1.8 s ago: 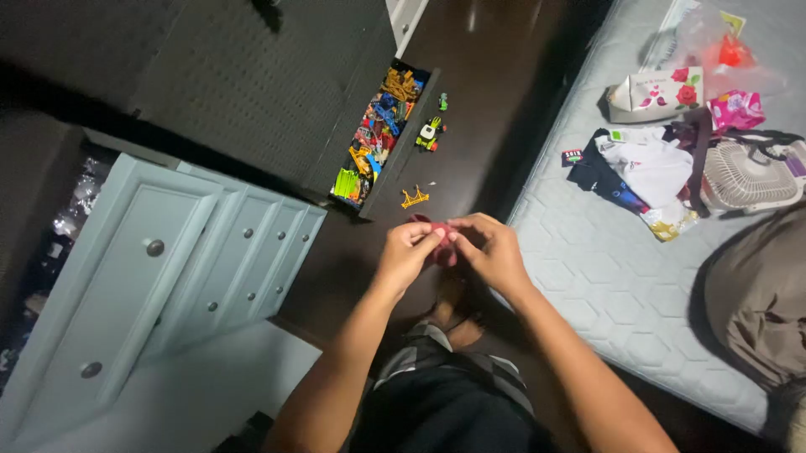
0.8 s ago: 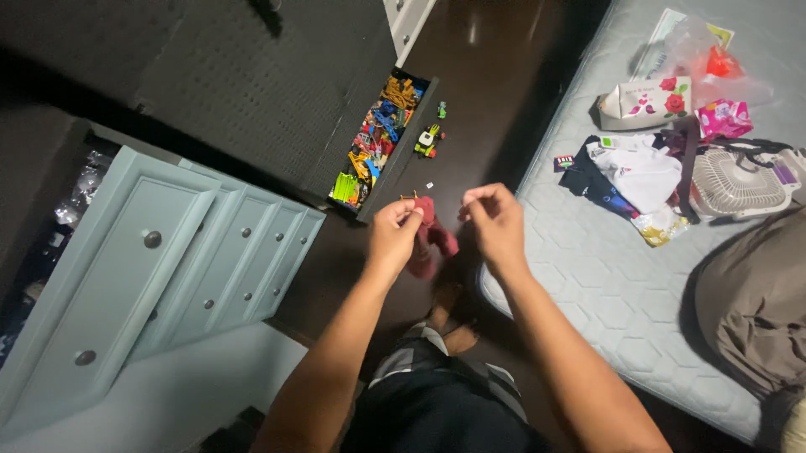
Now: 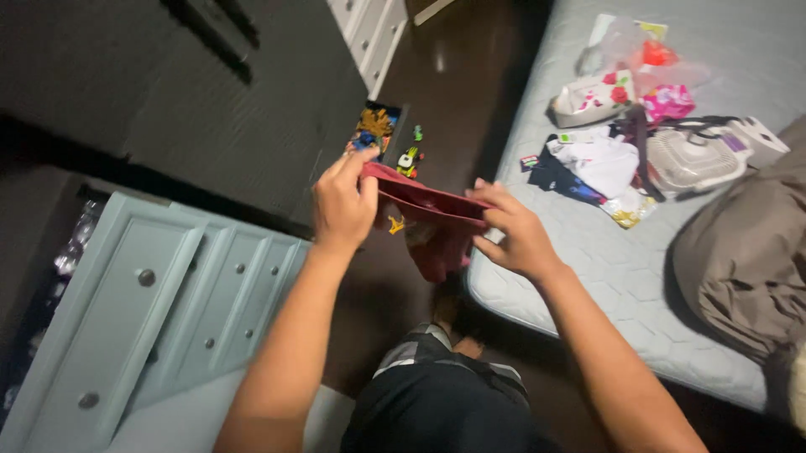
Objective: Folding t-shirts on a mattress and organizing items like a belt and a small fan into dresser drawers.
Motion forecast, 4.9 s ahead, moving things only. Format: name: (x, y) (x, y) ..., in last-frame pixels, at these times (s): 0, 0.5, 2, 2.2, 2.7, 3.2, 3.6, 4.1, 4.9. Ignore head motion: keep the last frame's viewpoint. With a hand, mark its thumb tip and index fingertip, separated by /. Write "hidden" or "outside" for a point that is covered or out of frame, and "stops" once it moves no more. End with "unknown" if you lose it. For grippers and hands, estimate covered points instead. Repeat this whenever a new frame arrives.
red t-shirt with truck print: (431, 220) (528, 231) (555, 260) (552, 265) (554, 267) (575, 260) (566, 256) (598, 241) (581, 247)
gray-brown comforter: (746, 258) (746, 258) (746, 258) (746, 258) (777, 250) (764, 259) stops
left hand: (360, 171)/(369, 151) (468, 205)/(464, 189) (485, 231)/(478, 231) (485, 223)/(477, 219) (493, 207)/(482, 201) (508, 182)/(505, 183) (513, 202)/(497, 195) (510, 181)/(502, 165) (491, 251)/(488, 236)
right hand: (477, 239)/(488, 229) (589, 267)/(609, 252) (631, 272)/(640, 270) (651, 278)/(655, 281) (688, 264)/(716, 267) (674, 250)/(687, 259) (650, 249)/(655, 255) (717, 244)/(730, 246) (662, 323)/(660, 318)

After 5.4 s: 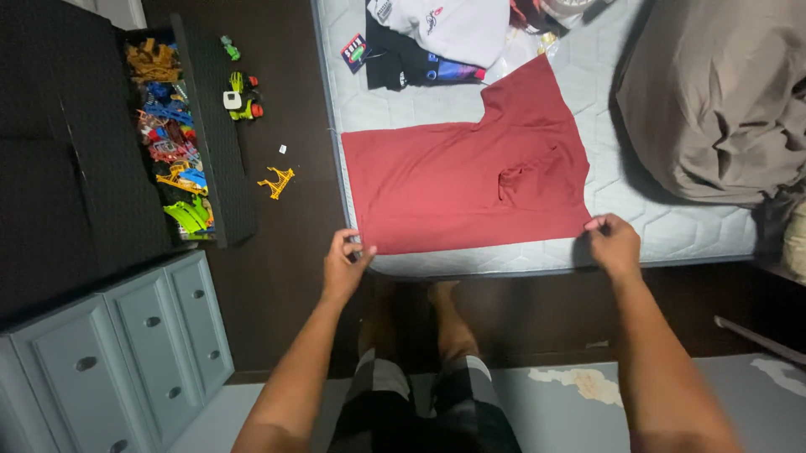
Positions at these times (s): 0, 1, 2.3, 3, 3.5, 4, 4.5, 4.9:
red t-shirt with truck print: (476, 180) (483, 196) (481, 216) (477, 219) (495, 218) (514, 209) (466, 209) (481, 211)
left hand: (375, 253)/(360, 235) (357, 186)/(356, 182) (435, 250)/(433, 240) (384, 235)/(358, 229) (420, 260)/(386, 209) (436, 226)/(416, 211) (416, 221)/(404, 197) (452, 210)/(454, 181)
right hand: (588, 228)/(590, 225) (608, 136)/(603, 137) (576, 216)/(575, 215) (521, 228)/(530, 206) (440, 230)/(438, 212) (485, 221)/(496, 198) (437, 221)/(448, 202) (490, 208)/(495, 187)

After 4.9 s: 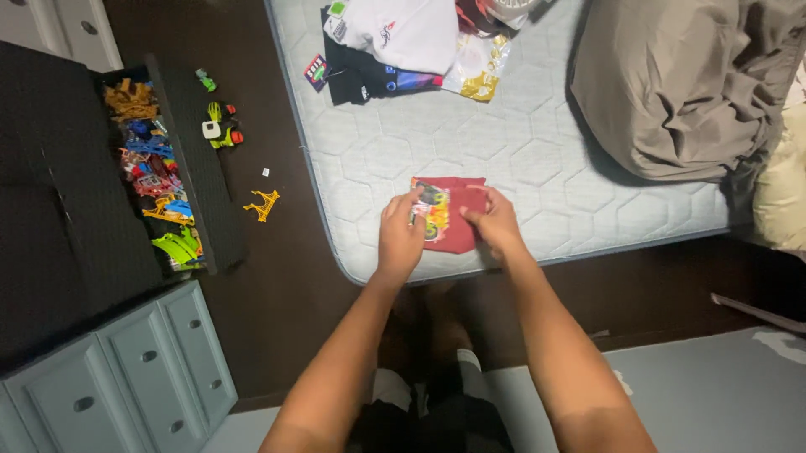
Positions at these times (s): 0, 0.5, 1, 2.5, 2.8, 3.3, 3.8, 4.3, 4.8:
red t-shirt with truck print: (451, 214) (452, 212) (445, 211) (522, 179) (534, 175) (600, 109) outside outside outside
gray-brown comforter: (680, 88) (680, 88) (680, 88) (680, 88) (680, 88) outside outside outside outside
left hand: (422, 216)/(420, 187) (446, 201)/(425, 174) (438, 203)/(418, 196) (434, 171)/(433, 157) (517, 115)/(504, 96) outside outside outside outside
right hand: (461, 210)/(464, 190) (472, 191)/(478, 175) (454, 201)/(462, 205) (532, 179)/(545, 165) (548, 177)/(545, 163) (616, 105)/(592, 104) outside outside outside

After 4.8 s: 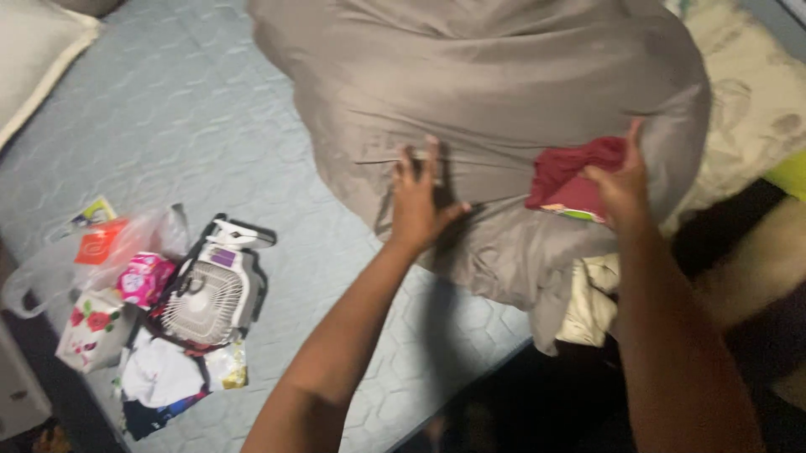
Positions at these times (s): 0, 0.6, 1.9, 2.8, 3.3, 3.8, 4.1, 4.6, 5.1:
red t-shirt with truck print: (576, 180) (653, 89) (415, 245) (361, 373) stops
white t-shirt: (160, 372) (160, 372) (160, 372) (160, 372) (160, 372) (160, 372) (165, 376) (70, 450) outside
gray-brown comforter: (504, 126) outside outside stops
white and green clothing tag: (116, 382) (116, 382) (116, 382) (116, 382) (116, 382) (116, 382) (116, 382) (70, 419) outside
left hand: (470, 214)/(443, 146) (500, 36)/(470, 17) (359, 315)/(353, 304) (338, 407)/(311, 387) outside outside outside outside outside
right hand: (587, 172)/(636, 117) (676, 74)/(744, 1) (415, 248)/(431, 197) (348, 374)/(355, 341) (261, 437)/(267, 399) (188, 442)/(199, 420) (188, 409)/(193, 394) outside outside

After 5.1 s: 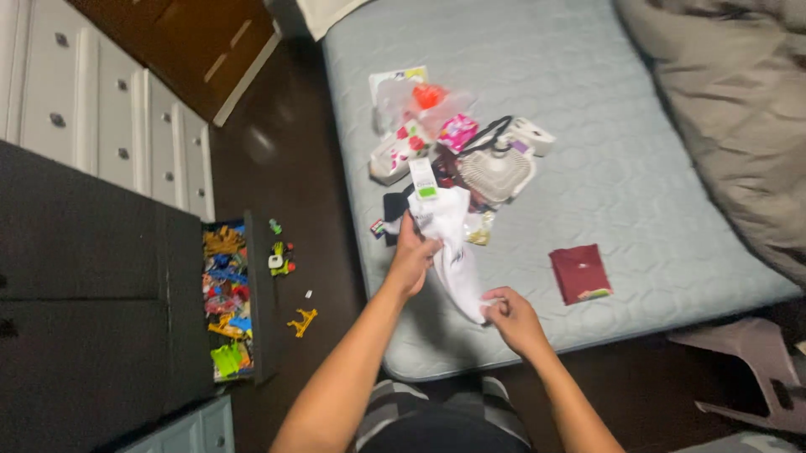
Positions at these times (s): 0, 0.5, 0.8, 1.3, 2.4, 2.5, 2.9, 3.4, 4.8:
white t-shirt: (451, 249) (528, 298) (531, 303) (525, 330) (500, 331) (500, 329) (496, 342) (529, 346) (519, 403)
left hand: (439, 242)/(423, 202) (522, 309)/(532, 246) (527, 304)/(534, 253) (580, 309)/(555, 299) (521, 288)/(524, 273) (520, 290)/(520, 279) (510, 273)/(506, 284) (521, 266)/(525, 288) (508, 341)/(513, 354)
right hand: (484, 310)/(484, 302) (541, 288)/(543, 243) (557, 286)/(557, 263) (574, 292)/(573, 288) (536, 318)/(520, 313) (528, 306)/(518, 318) (509, 301)/(517, 311) (546, 287)/(550, 308) (535, 363)/(531, 363)

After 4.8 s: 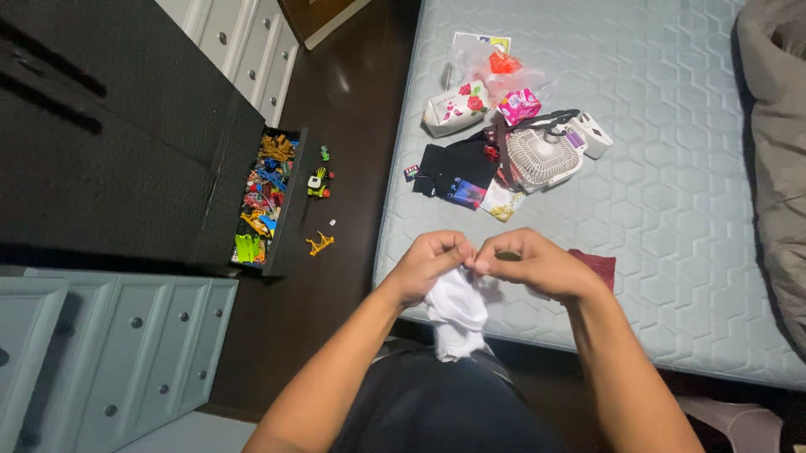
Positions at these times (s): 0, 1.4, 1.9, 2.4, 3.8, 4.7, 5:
white t-shirt: (457, 308) (468, 271) (425, 283) (339, 279) (290, 182) (504, 197) (472, 263)
white and green clothing tag: hidden (496, 196) (472, 219) (450, 240) (322, 215) stops
left hand: (466, 248)/(467, 264) (465, 206)/(478, 194) (432, 224)/(423, 204) (325, 219)/(339, 214) (244, 145)/(266, 142) (405, 170)/(418, 143) (380, 236)/(387, 230)
right hand: (480, 267)/(479, 272) (533, 201)/(505, 218) (430, 262)/(426, 247) (361, 203)/(362, 199) (319, 195)/(324, 190) (611, 203)/(606, 180) (561, 288)/(546, 279)

